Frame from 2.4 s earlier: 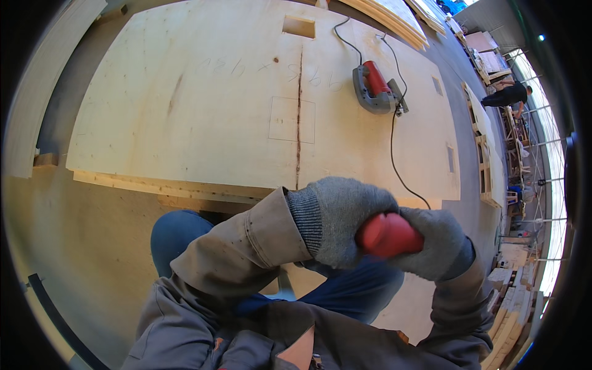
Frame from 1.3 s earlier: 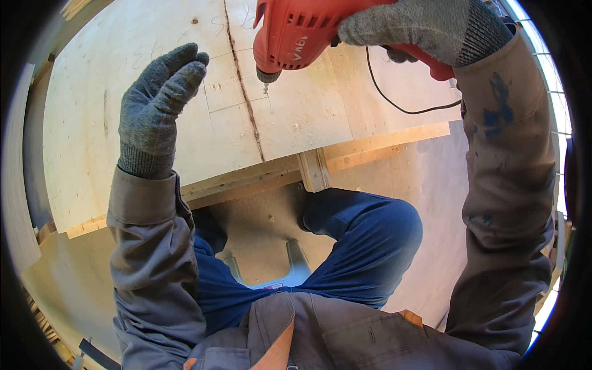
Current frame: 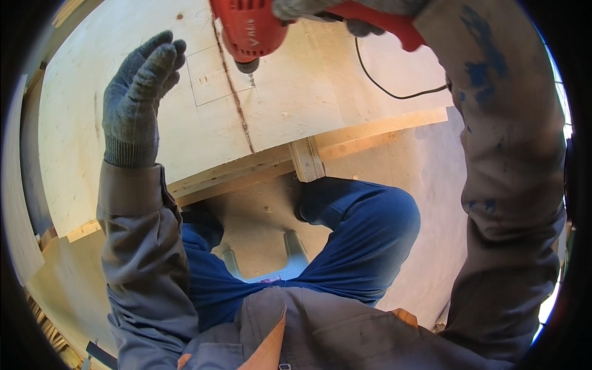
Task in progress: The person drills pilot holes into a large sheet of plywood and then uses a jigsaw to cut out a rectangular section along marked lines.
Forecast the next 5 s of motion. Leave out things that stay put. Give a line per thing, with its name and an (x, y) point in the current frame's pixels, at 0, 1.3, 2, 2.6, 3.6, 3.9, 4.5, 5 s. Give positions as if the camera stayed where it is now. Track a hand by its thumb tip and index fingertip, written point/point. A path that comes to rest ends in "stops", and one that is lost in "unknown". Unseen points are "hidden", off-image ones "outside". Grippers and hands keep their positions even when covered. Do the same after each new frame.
red corded electric drill: (273, 17) (242, 29) (259, 38) (326, 20) (323, 22) (323, 21) (318, 22) (315, 21)
left hand: (161, 52)/(167, 36) outside outside outside/(319, 7) outside/(318, 5) outside/(317, 5) outside/(314, 4) outside
right hand: (329, 46)/(354, 8) (418, 80)/(418, 31) (351, 75)/(356, 24) (354, 63)/(350, 39) (373, 61)/(364, 33) (373, 63)/(369, 34) (369, 61)/(363, 35) (366, 61)/(362, 33)

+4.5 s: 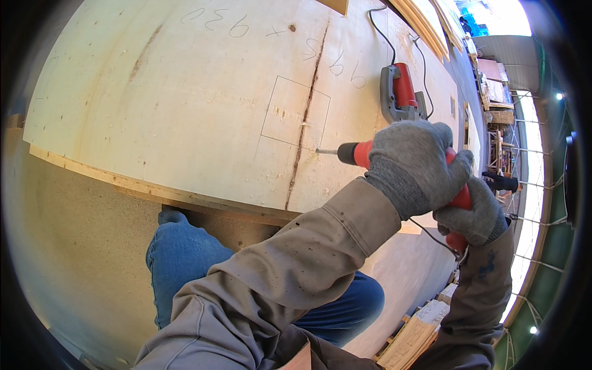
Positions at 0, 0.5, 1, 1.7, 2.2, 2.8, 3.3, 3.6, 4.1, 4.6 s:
red corded electric drill: (427, 166) (426, 164) (415, 159) (456, 200) (414, 162) (407, 146) (404, 143) stops
left hand: (461, 158)/(436, 155) (461, 153)/(436, 149) (446, 144)/(425, 144) (496, 228)/(474, 212) (456, 155)/(424, 140) (447, 137)/(417, 130) (447, 133)/(416, 130) (447, 131)/(414, 127) stops
right hand: (438, 218)/(439, 188) (436, 215)/(438, 185) (429, 212)/(428, 181) (444, 281)/(459, 230) (429, 236)/(426, 189) (426, 216)/(421, 174) (427, 212)/(419, 169) stops

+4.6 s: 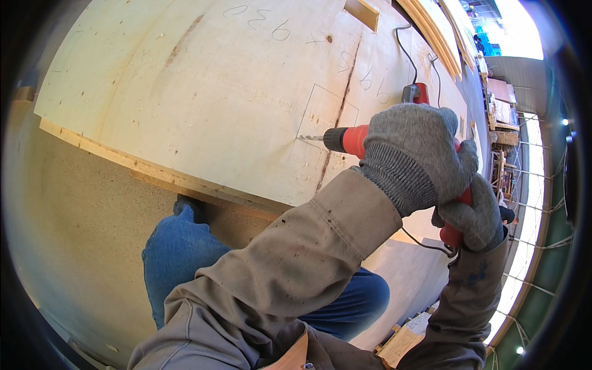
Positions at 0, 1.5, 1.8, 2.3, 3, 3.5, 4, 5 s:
red corded electric drill: (428, 157) (395, 145) (426, 149) (430, 154) (429, 149) (421, 143) (423, 141) (417, 134)
left hand: (464, 152)/(437, 145) (422, 61)/(415, 84) (444, 125)/(436, 104) (466, 147)/(442, 144) (459, 133)/(434, 135) (455, 126)/(428, 127) (453, 124)/(428, 126) (450, 117)/(422, 121)
right hand: (441, 215)/(438, 183) (398, 183)/(411, 150) (421, 185)/(421, 157) (442, 196)/(436, 176) (428, 196)/(431, 171) (429, 196)/(435, 166) (428, 198)/(431, 167) (429, 192)/(433, 165)

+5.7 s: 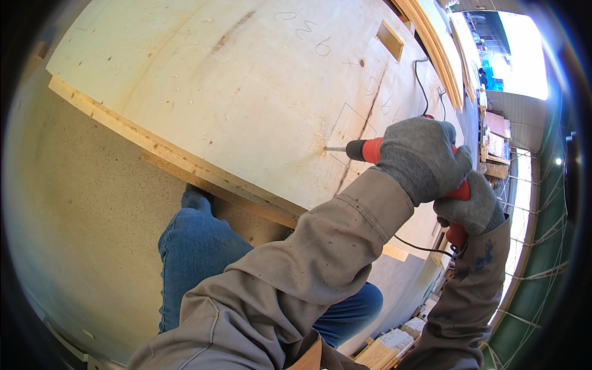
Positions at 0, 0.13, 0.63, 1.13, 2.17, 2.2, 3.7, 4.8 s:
red corded electric drill: (435, 165) (435, 164) (432, 163) (433, 165) (422, 168) (426, 168) (414, 274) (449, 149)
left hand: (462, 154)/(439, 152) (462, 154)/(439, 153) (461, 155)/(437, 151) (460, 155)/(438, 151) (447, 145)/(430, 154) (451, 145)/(433, 154) (443, 284)/(435, 279) (476, 155)/(454, 143)
right hand: (437, 211)/(441, 187) (436, 211)/(440, 188) (434, 212)/(438, 189) (436, 213)/(439, 188) (425, 214)/(426, 191) (428, 214)/(430, 190) (375, 311)/(397, 286) (445, 209)/(453, 183)

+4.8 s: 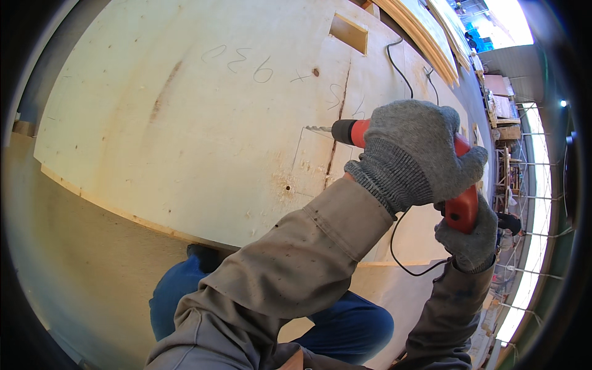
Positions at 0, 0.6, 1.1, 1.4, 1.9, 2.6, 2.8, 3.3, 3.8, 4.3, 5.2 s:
red corded electric drill: (437, 155) (432, 152) (431, 153) (431, 153) (431, 151) (432, 152) (434, 140) (423, 147) (419, 143) (425, 135) (376, 109)
left hand: (475, 160)/(441, 147) (470, 151)/(434, 144) (469, 154)/(433, 143) (468, 152)/(433, 143) (468, 151)/(434, 140) (469, 150)/(435, 142) (468, 131)/(431, 123) (464, 144)/(424, 135) (460, 144)/(425, 136) (465, 128)/(427, 123) (394, 23)/(408, 23)
right hand: (443, 234)/(452, 195) (442, 228)/(448, 191) (438, 231)/(448, 191) (440, 227)/(448, 190) (441, 228)/(449, 188) (442, 229)/(447, 189) (443, 216)/(449, 178) (431, 232)/(427, 180) (437, 222)/(427, 177) (450, 195)/(435, 161) unknown

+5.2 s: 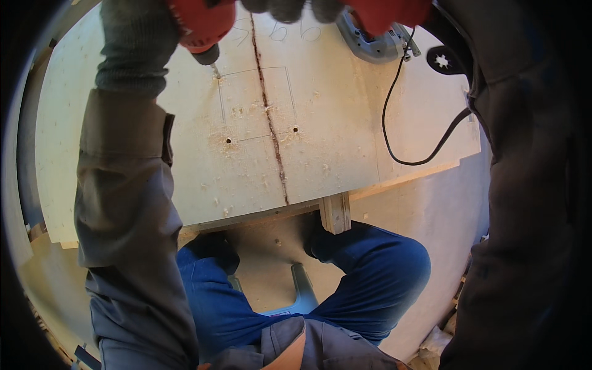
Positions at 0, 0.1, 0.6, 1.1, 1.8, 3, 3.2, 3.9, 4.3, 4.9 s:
red corded electric drill: (217, 11) (203, 12) (182, 20) (216, 14) (207, 9) (235, 7) (236, 18) outside (442, 53) (422, 42)
left hand: outside outside outside (131, 7)/outside unknown

